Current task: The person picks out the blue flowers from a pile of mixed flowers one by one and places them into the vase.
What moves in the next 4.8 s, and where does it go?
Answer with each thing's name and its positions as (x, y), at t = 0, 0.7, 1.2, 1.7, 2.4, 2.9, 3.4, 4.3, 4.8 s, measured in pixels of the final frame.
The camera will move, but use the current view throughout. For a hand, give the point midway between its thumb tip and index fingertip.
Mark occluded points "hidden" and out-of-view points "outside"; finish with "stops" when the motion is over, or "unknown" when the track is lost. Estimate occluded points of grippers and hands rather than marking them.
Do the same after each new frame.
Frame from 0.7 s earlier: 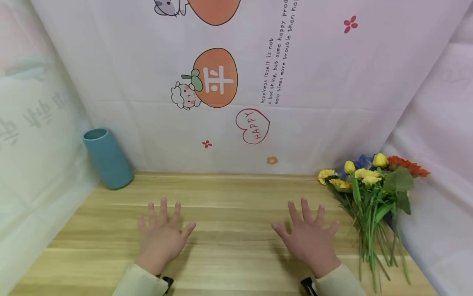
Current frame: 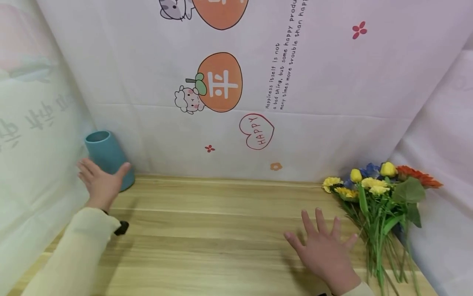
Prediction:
teal vase: (111, 160) (111, 162) (115, 166) (131, 172) (180, 188) (228, 214) (252, 224) stops
left hand: (110, 161) (102, 153) (102, 156) (127, 160) (179, 180) (231, 205) (254, 216) (228, 204) (248, 219)

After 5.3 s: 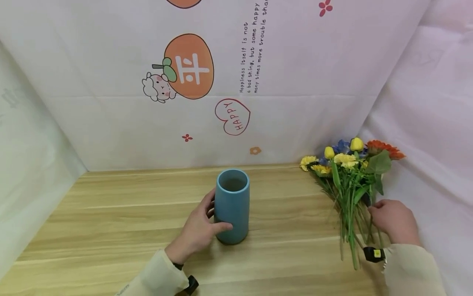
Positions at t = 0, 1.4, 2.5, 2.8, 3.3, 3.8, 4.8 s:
teal vase: (232, 207) (217, 209) stops
orange flower with broad leaves: hidden (264, 192) (239, 213) stops
small yellow sunflower: hidden (369, 184) (369, 184) (369, 184) (369, 184) (345, 173) (304, 154)
left hand: (232, 205) (216, 206) stops

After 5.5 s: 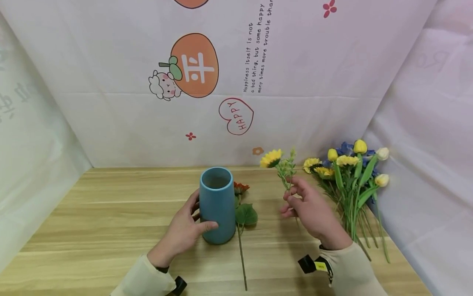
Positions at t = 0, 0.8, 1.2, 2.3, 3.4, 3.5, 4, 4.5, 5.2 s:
small yellow sunflower: (276, 164) (261, 177) (244, 198) (250, 204) stops
yellow carnation: (347, 161) (347, 161) (347, 161) (347, 161) (347, 161) (347, 161) (344, 161) (340, 151) (334, 134)
right hand: (291, 187) (269, 203) (260, 222) (257, 235) unknown

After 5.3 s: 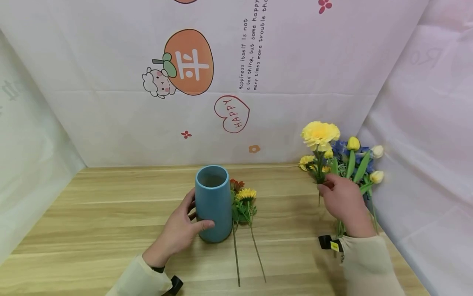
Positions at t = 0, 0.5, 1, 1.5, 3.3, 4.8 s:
yellow carnation: (320, 136) (253, 190) (253, 163) (243, 179) (260, 188) (260, 188)
yellow tulip: (353, 144) (353, 144) (353, 144) (353, 144) (353, 144) (298, 155)
right hand: (322, 185) (295, 204) (265, 219) (254, 232) unknown

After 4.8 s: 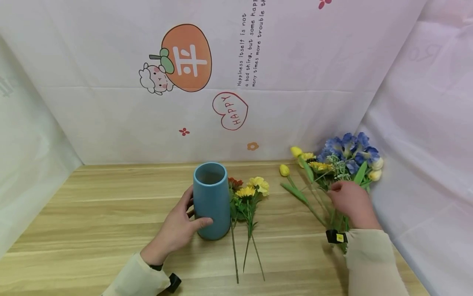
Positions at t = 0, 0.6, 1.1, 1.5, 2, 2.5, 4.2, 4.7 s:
yellow tulip: (296, 152) (281, 161) (301, 122) (295, 119) (249, 153) (238, 171) (244, 172) (244, 172)
yellow tulip: (285, 170) (285, 170) (285, 170) (285, 170) (285, 170) (285, 170) (279, 171) (275, 149)
right hand: (335, 196) (328, 206) (316, 190) (297, 193) (266, 223) (253, 237) (313, 213) (300, 207)

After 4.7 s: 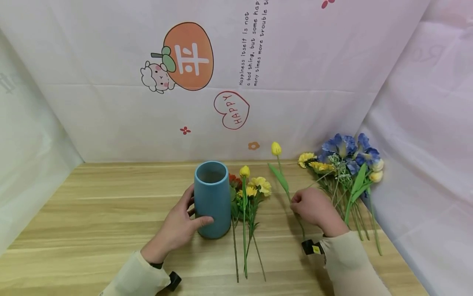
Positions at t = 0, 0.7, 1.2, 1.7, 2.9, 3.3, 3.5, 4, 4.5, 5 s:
yellow tulip: (276, 149) (240, 160) (237, 169) stops
blue iris: (367, 152) (367, 152) (367, 152) (367, 152) (367, 152) (367, 152) (368, 151) (369, 151) (375, 135) (335, 109)
right hand: (300, 207) (265, 221) (262, 226) (259, 222) (314, 187) unknown

